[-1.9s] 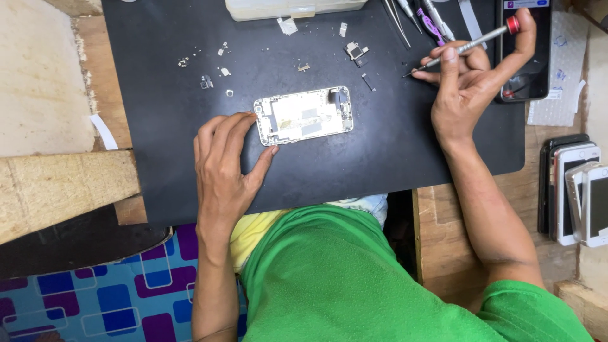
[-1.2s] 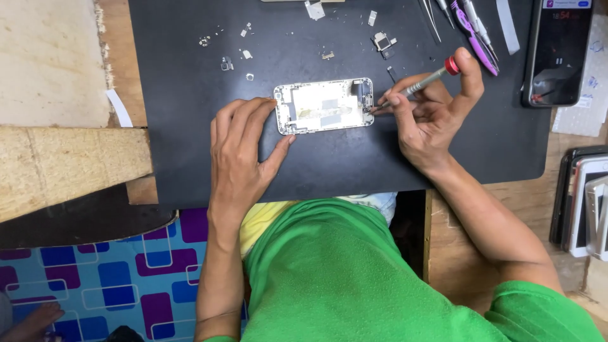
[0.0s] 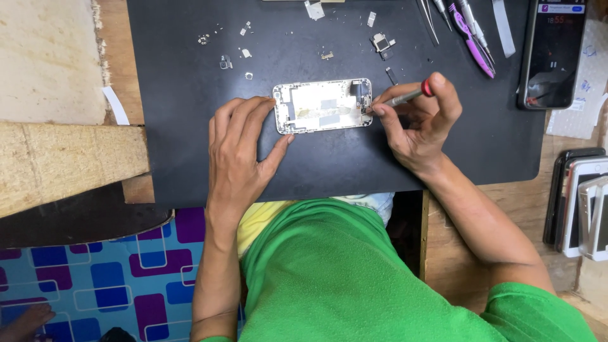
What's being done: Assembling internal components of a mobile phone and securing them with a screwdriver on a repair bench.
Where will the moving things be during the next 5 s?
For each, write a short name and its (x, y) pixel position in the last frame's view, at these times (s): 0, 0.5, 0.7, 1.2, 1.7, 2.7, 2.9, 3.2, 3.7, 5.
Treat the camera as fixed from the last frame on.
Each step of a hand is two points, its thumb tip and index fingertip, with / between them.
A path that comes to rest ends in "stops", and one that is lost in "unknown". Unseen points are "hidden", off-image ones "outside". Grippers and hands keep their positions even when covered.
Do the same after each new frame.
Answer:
red-capped silver precision screwdriver: (403, 98) (389, 110) (389, 110) (392, 104) (390, 108) (492, 34) (492, 35) (493, 42) stops
left hand: (291, 132)/(274, 105) (290, 133)/(273, 104) (289, 133)/(274, 104) (290, 134)/(274, 105) (291, 135)/(275, 105) (296, 139)/(280, 105) (313, 133)/(298, 103) (353, 125)/(352, 91) (356, 125)/(347, 88) (359, 138)/(347, 85)
right hand: (379, 105)/(434, 79) (370, 112)/(406, 103) (370, 112)/(404, 104) (378, 108)/(412, 96) (373, 109)/(407, 101) (494, 43)/(502, 30) (492, 50)/(497, 40) (381, 118)/(383, 96) (364, 113)/(361, 90) (361, 107)/(356, 85)

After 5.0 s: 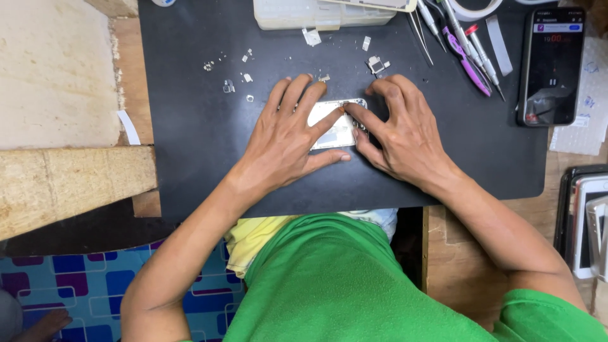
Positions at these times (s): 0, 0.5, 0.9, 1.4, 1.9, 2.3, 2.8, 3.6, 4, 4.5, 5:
left hand: (353, 156)/(340, 105) (346, 166)/(341, 109) (342, 173)/(346, 108) (344, 168)/(348, 107) (347, 169)/(348, 104) (345, 168)/(349, 102) (343, 171)/(350, 102) (345, 169)/(345, 103) (352, 174)/(351, 102) (354, 177)/(356, 99) (353, 175)/(357, 98)
right hand: (356, 125)/(350, 104) (350, 139)/(350, 109) (347, 138)/(351, 109) (348, 138)/(354, 108) (349, 132)/(363, 108) (349, 131)/(363, 106) (347, 135)/(353, 105) (353, 127)/(362, 105) (350, 132)/(362, 105) (347, 136)/(364, 108) (347, 139)/(363, 107)

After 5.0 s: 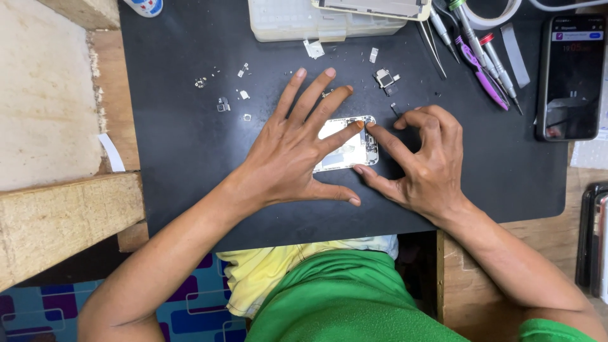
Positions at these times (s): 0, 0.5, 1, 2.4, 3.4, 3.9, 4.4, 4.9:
left hand: (363, 205)/(365, 119) (359, 201)/(363, 118) (362, 191)/(361, 118) (361, 204)/(354, 123) (370, 203)/(364, 121) (378, 203)/(373, 122) (379, 202)/(375, 119) (375, 205)/(375, 120)
right hand: (354, 162)/(371, 127) (350, 164)/(374, 125) (353, 164)/(370, 126) (352, 165)/(372, 127) (354, 163)/(373, 127) (367, 160)/(391, 116) stops

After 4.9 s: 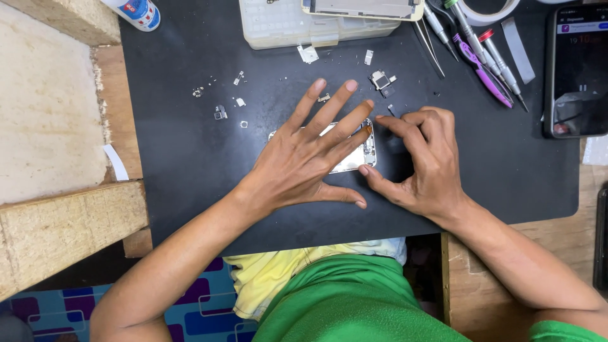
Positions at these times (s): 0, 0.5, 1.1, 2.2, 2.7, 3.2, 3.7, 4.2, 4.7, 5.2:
left hand: (371, 208)/(369, 123) (376, 204)/(369, 123) (353, 168)/(340, 130) (355, 174)/(341, 128) (353, 180)/(343, 129) (352, 178)/(342, 128) (360, 191)/(341, 129) (354, 200)/(343, 135) (226, 205)/(229, 108) (306, 178)/(299, 116)
right hand: (360, 164)/(381, 119) (357, 166)/(379, 119) (354, 167)/(367, 131) (348, 171)/(354, 133) (349, 167)/(351, 134) (349, 166)/(352, 138) (346, 167)/(358, 127) (361, 166)/(372, 129) unknown

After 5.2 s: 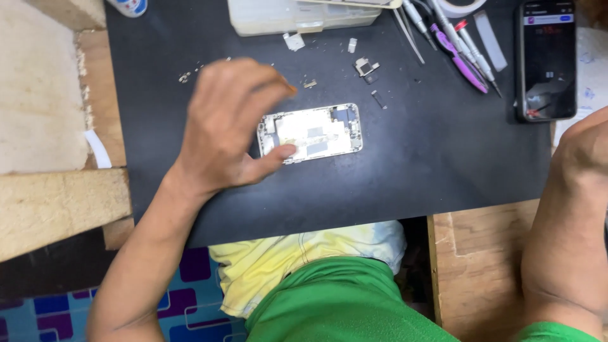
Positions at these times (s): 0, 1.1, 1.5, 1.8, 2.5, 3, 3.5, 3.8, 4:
tiny black phone component: hidden (409, 80) (400, 90) (352, 138) (351, 139) (352, 138) stops
left hand: (292, 151)/(284, 93) (320, 162)/(314, 104) (319, 162)/(315, 105) (319, 163)/(315, 105) (319, 162)/(314, 106) (318, 164)/(314, 106) (325, 171)/(320, 113) (348, 181)/(336, 132) (351, 185)/(343, 130)
right hand: (596, 37)/(572, 53) (412, 78)/(420, 81) (399, 86)/(406, 91) (353, 140)/(358, 132) (353, 139)/(357, 132) (353, 138)/(359, 133) (360, 133)/(364, 129) (365, 132)/(363, 132) (362, 135)/(360, 133)

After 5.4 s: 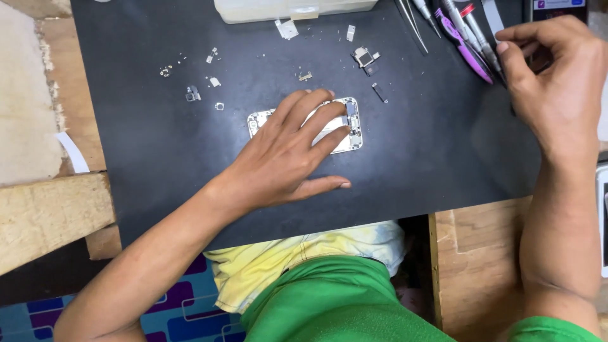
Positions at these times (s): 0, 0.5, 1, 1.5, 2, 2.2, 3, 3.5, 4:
red-capped silver precision screwdriver: (485, 45) (492, 41) (409, 108) stops
right hand: (507, 43)/(500, 33) (508, 39)/(508, 31) (403, 108)/(412, 99) (391, 110)/(400, 104) stops

